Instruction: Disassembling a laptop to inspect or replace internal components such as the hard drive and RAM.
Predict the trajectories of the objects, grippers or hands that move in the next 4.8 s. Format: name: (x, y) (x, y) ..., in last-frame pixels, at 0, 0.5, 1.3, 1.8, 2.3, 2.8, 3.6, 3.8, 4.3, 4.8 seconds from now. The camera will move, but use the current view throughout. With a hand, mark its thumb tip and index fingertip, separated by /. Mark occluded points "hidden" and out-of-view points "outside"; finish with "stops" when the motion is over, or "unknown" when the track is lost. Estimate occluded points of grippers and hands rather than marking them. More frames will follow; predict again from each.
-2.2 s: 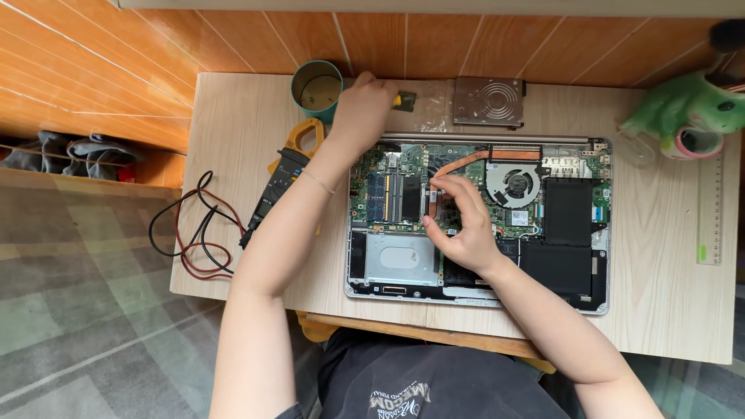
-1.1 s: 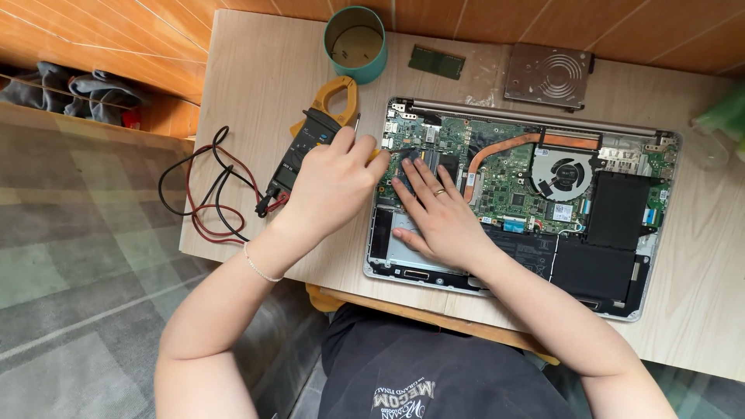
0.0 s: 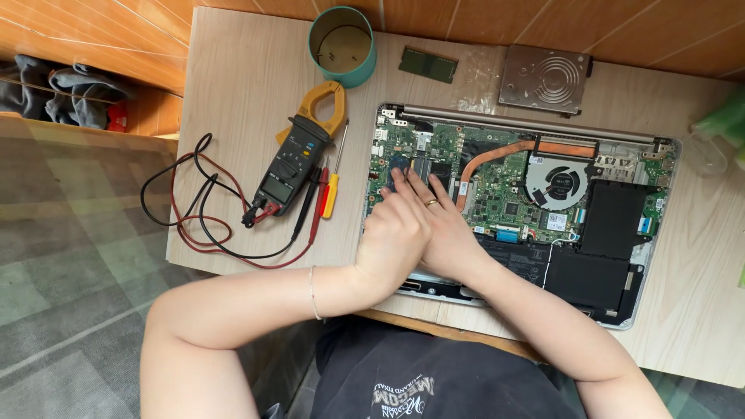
yellow and blue screwdriver: hidden hidden hidden (330, 217) (388, 200) (388, 188) (431, 75) (440, 79) (347, 154) (357, 178)
blue RAM stick: (399, 166) (399, 166) (399, 166) (399, 166) (399, 166) (398, 175) (436, 78) (439, 76) (427, 74) (427, 74)
left hand: (393, 214)/(391, 188) (358, 233)/(352, 226) (413, 183)/(413, 176) (356, 222)/(349, 218) (392, 204)/(384, 182) (404, 195)/(393, 188) (409, 83)/(415, 75) (415, 82)/(419, 72) (354, 169)/(341, 149) (357, 214)/(354, 192)
right hand: (396, 237)/(387, 189) (387, 240)/(391, 185) (390, 240)/(393, 196) (395, 237)/(403, 181) (400, 232)/(405, 188) (400, 235)/(405, 195) (398, 234)/(395, 188) (397, 235)/(394, 189) (396, 235)/(393, 191) (400, 304)/(406, 246)

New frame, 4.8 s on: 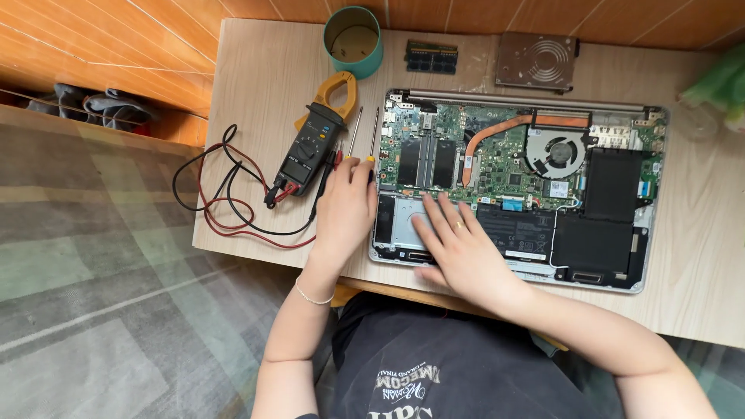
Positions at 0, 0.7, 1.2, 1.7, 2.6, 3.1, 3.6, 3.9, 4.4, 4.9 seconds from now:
yellow and red screwdriver: (354, 142) (354, 142) (357, 176) (417, 214) (453, 195) (468, 166) (565, 231) (609, 303) (648, 208) (660, 169)
left hand: (373, 184)/(370, 163) (356, 196)/(353, 177) (357, 196)/(343, 172) (394, 220)/(387, 210) (395, 210)/(390, 202) (397, 185)/(387, 164) (467, 247)/(468, 235) (511, 301)/(522, 286) (505, 243)/(509, 219) (503, 220)/(504, 202)
right hand: (416, 271)/(420, 214) (460, 303)/(458, 259) (528, 268)/(544, 226) (603, 240)/(658, 216) (576, 249)/(642, 222) (581, 255)/(641, 224) (611, 170)/(653, 126) (588, 151)/(611, 116) (587, 183)/(589, 174) (584, 198)/(587, 188)

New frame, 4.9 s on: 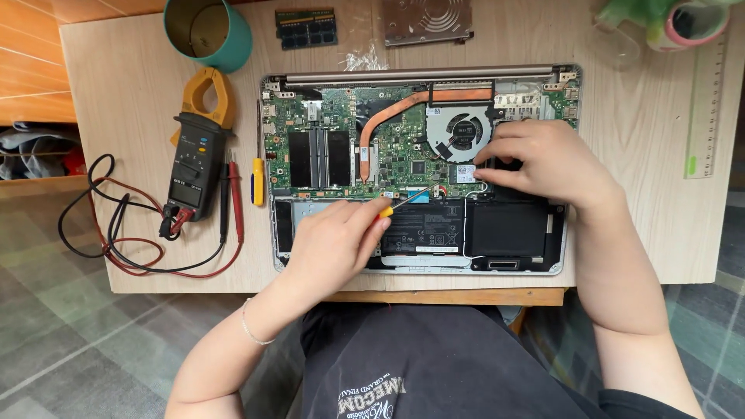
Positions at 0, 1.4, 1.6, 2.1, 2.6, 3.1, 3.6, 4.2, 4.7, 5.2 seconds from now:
yellow and blue screwdriver: (258, 162) (258, 162) (258, 162) (255, 160) (300, 166) (408, 123) (419, 106) (431, 103) (460, 167) (373, 189)
yellow and red screwdriver: (390, 209) (176, 241) (155, 234) (186, 206) stops
left hand: (385, 222)/(385, 202) (243, 215)/(234, 208) (243, 201)/(232, 189) (263, 172)/(242, 173) (290, 167)/(290, 149) (419, 115)/(414, 121) (438, 104)/(409, 110) (444, 106)/(419, 101) (460, 178)/(441, 158) (399, 198)/(382, 195)
right hand: (481, 174)/(482, 162) (434, 203)/(423, 192) (435, 204)/(424, 193) (432, 216)/(424, 193) (436, 212)/(429, 194) (440, 205)/(432, 190) (439, 204)/(433, 191) (436, 200)/(431, 191) (440, 200)/(441, 181) (439, 201)/(432, 192)

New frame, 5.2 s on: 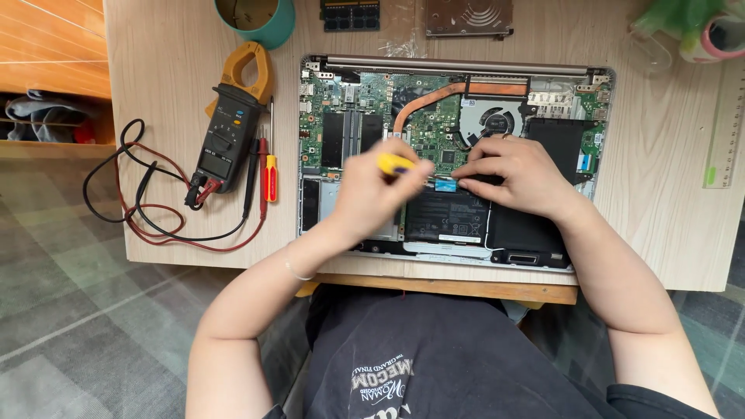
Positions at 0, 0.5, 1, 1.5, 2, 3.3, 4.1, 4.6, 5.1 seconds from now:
yellow and blue screwdriver: (403, 168) (379, 197) (387, 195) (397, 193) (404, 198) (331, 207) (311, 201) (349, 129) (349, 127)
opened laptop: (452, 163) (452, 163) (452, 163) (452, 163) (452, 163) (452, 163) (424, 146) (438, 156) (438, 156)
left hand: (432, 175)/(413, 172) (368, 206)/(378, 189) (383, 203)/(387, 187) (395, 199)/(396, 185) (389, 204)/(400, 188) (328, 212)/(331, 196) (311, 199)/(311, 181) (361, 127)/(360, 105) (358, 134)/(361, 115)
right hand: (465, 185)/(458, 176) (464, 186)/(456, 176) (463, 190)/(448, 182) (463, 198)/(448, 188) (456, 199)/(449, 193) (425, 261)/(436, 196) (439, 217)/(440, 161) (455, 119)/(452, 100) (484, 137)/(463, 83)

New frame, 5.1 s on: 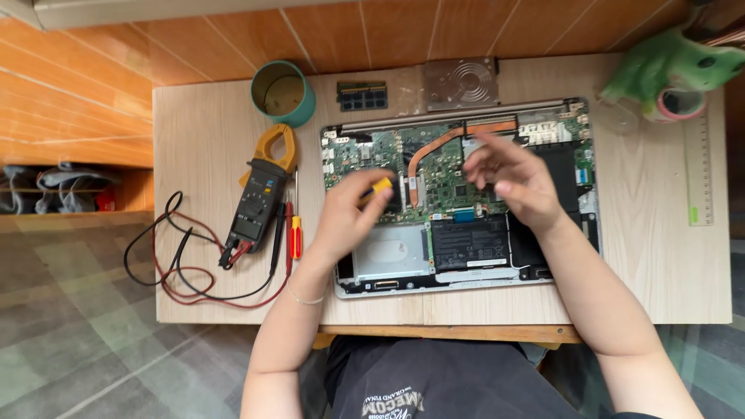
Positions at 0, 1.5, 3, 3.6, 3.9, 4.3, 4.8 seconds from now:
yellow and blue screwdriver: (380, 186) (305, 207) stops
yellow and red screwdriver: (297, 220) (297, 220) (368, 205) (389, 213) (372, 213) hidden hidden
left hand: (388, 191)/(388, 176) (304, 237)/(289, 226) (351, 209)/(361, 202) (374, 235)/(385, 214) (379, 238)/(384, 220) (421, 259)/(410, 249) (444, 230)/(437, 224)
right hand: (496, 188)/(473, 146) (499, 144)/(524, 105) (439, 204)/(431, 168) (439, 219)/(410, 198) (441, 222)/(416, 212) (445, 222)/(417, 214) (438, 231)/(415, 195)

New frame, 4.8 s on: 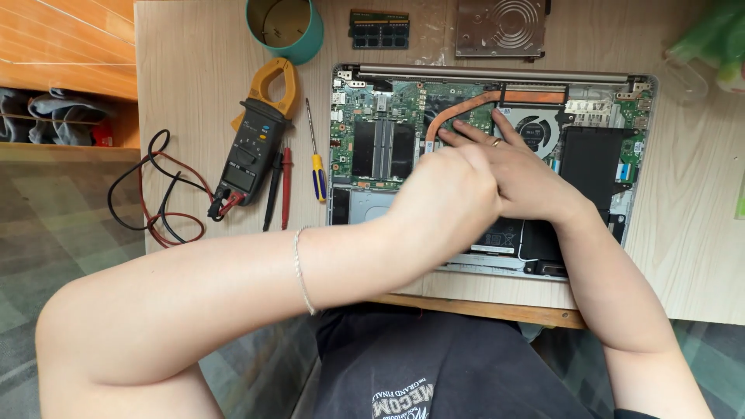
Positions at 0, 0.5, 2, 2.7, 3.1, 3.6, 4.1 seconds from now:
left hand: (468, 198)/(460, 190) (450, 190)/(442, 183) (451, 195)/(444, 175) (448, 210)/(444, 196) (449, 203)/(442, 191) (406, 178)/(379, 179) (348, 212)/(340, 202)
right hand: (459, 197)/(438, 154) (465, 191)/(440, 153) (459, 197)/(437, 167) (463, 198)/(440, 165) (465, 198)/(440, 164) (460, 195)/(438, 180) (459, 194)/(438, 177)

